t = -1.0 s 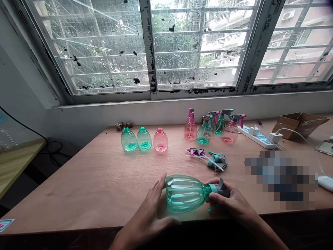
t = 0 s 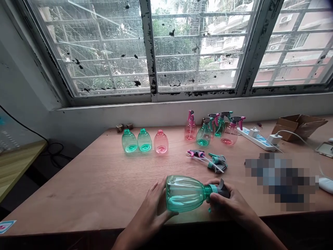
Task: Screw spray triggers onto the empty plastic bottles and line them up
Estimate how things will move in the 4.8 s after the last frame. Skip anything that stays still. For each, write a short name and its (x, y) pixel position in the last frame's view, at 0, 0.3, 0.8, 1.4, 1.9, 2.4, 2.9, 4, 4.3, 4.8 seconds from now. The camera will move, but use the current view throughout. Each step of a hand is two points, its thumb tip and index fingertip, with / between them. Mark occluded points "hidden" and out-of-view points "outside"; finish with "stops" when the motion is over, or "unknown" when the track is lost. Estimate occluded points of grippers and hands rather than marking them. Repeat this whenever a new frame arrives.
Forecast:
left hand: (174, 211)/(169, 177) (175, 217)/(167, 176) (174, 218)/(168, 176) (171, 211)/(167, 176) (172, 213)/(166, 175) (173, 213)/(165, 174) (173, 214)/(164, 174) (173, 213)/(165, 174) (172, 218)/(168, 178) (173, 217)/(167, 175)

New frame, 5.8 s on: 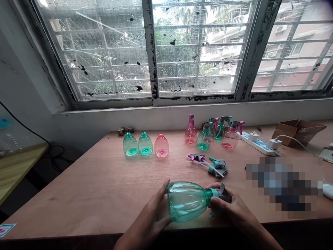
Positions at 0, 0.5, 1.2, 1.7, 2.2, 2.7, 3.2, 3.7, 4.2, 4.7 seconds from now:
left hand: (172, 217)/(168, 180) (174, 220)/(167, 179) (176, 229)/(168, 180) (173, 220)/(168, 180) (173, 218)/(168, 180) (174, 223)/(168, 180) (174, 223)/(167, 180) (176, 224)/(168, 179) (175, 226)/(169, 181) (173, 223)/(170, 181)

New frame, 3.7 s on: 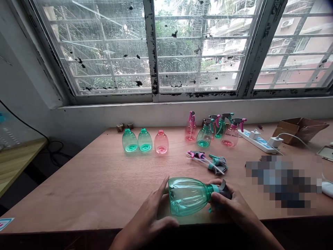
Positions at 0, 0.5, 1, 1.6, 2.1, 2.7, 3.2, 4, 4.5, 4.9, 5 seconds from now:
left hand: (176, 221)/(167, 176) (174, 223)/(169, 178) (172, 220)/(169, 178) (172, 215)/(168, 177) (172, 213)/(167, 177) (173, 213)/(166, 177) (172, 207)/(169, 178) (174, 213)/(170, 178) (170, 207)/(172, 179) (173, 218)/(170, 179) (173, 217)/(172, 179)
right hand: (211, 193)/(208, 186) (211, 193)/(208, 186) (210, 194)/(208, 186) (210, 194)/(208, 186) (210, 194)/(207, 186) (209, 196)/(207, 188) (210, 196)/(207, 190) (209, 196)/(208, 191) (211, 195)/(209, 191) (210, 200)/(209, 194) (210, 199)/(209, 194)

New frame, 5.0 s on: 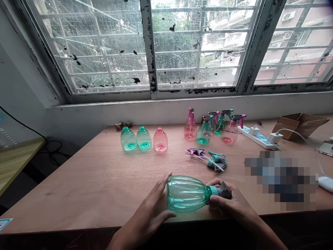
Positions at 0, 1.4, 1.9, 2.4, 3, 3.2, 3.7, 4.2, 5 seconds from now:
green plastic bottle: (187, 194) (230, 133) (227, 140) stops
gray and teal spray trigger: (222, 192) (262, 121) (238, 123) stops
green plastic bottle: (144, 139) (144, 139) (144, 139) (145, 141) (146, 180) (153, 187) (161, 185) (163, 188) (169, 189)
gray and teal spray trigger: (219, 158) (219, 158) (219, 158) (219, 158) (219, 158) (217, 163) (237, 173) (257, 199) (239, 191)
left hand: (172, 214)/(170, 177) (173, 208)/(169, 175) (173, 180)/(176, 158) (147, 136)/(147, 129) (150, 183)/(144, 159) (159, 195)/(147, 168) (163, 201)/(155, 171) (162, 204)/(155, 169) (166, 206)/(162, 174)
right hand: (208, 196)/(207, 191) (253, 121)/(256, 116) (233, 122)/(238, 121) (250, 123)/(259, 119) (227, 165)/(218, 158) (220, 167)/(215, 161) (231, 176)/(226, 168) (255, 201)/(244, 185) (240, 179)/(234, 182)

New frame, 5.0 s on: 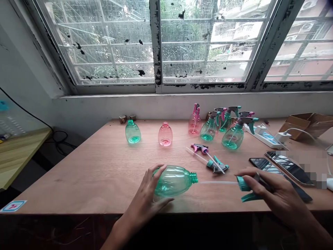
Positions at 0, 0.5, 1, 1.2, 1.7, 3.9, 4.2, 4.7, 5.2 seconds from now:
green plastic bottle: (174, 181) (172, 181) (177, 184) (180, 178) (185, 182) (183, 180) (183, 174) (186, 178) (186, 179)
gray and teal spray trigger: (251, 185) (246, 182) (220, 183) (220, 184) (224, 183) (218, 175) (220, 174) (224, 177) (225, 178)
left hand: (170, 197)/(167, 167) (170, 196)/(164, 164) (179, 202)/(164, 165) (177, 194)/(165, 162) (170, 189)/(170, 168) (175, 194)/(168, 163) (182, 188)/(169, 159) (180, 194)/(167, 161) (180, 196)/(167, 163)
right hand: (247, 175)/(240, 178) (236, 175)/(231, 171) (207, 182)/(204, 177) (205, 185)/(204, 181) (208, 182)/(207, 177) (206, 180)/(203, 177) (207, 176)/(202, 171) (210, 178)/(205, 176) (211, 178)/(206, 176)

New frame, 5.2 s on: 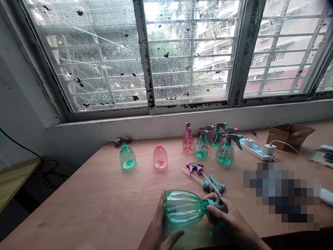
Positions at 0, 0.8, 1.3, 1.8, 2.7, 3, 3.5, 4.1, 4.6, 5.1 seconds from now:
right hand: (208, 205)/(204, 202) (208, 212)/(206, 204) (208, 209)/(206, 201) (209, 209)/(207, 201) (208, 210)/(206, 203) (207, 212)/(206, 205) (208, 210)/(208, 206) (208, 210)/(208, 206) (209, 208)/(207, 205) (210, 207)/(208, 204)

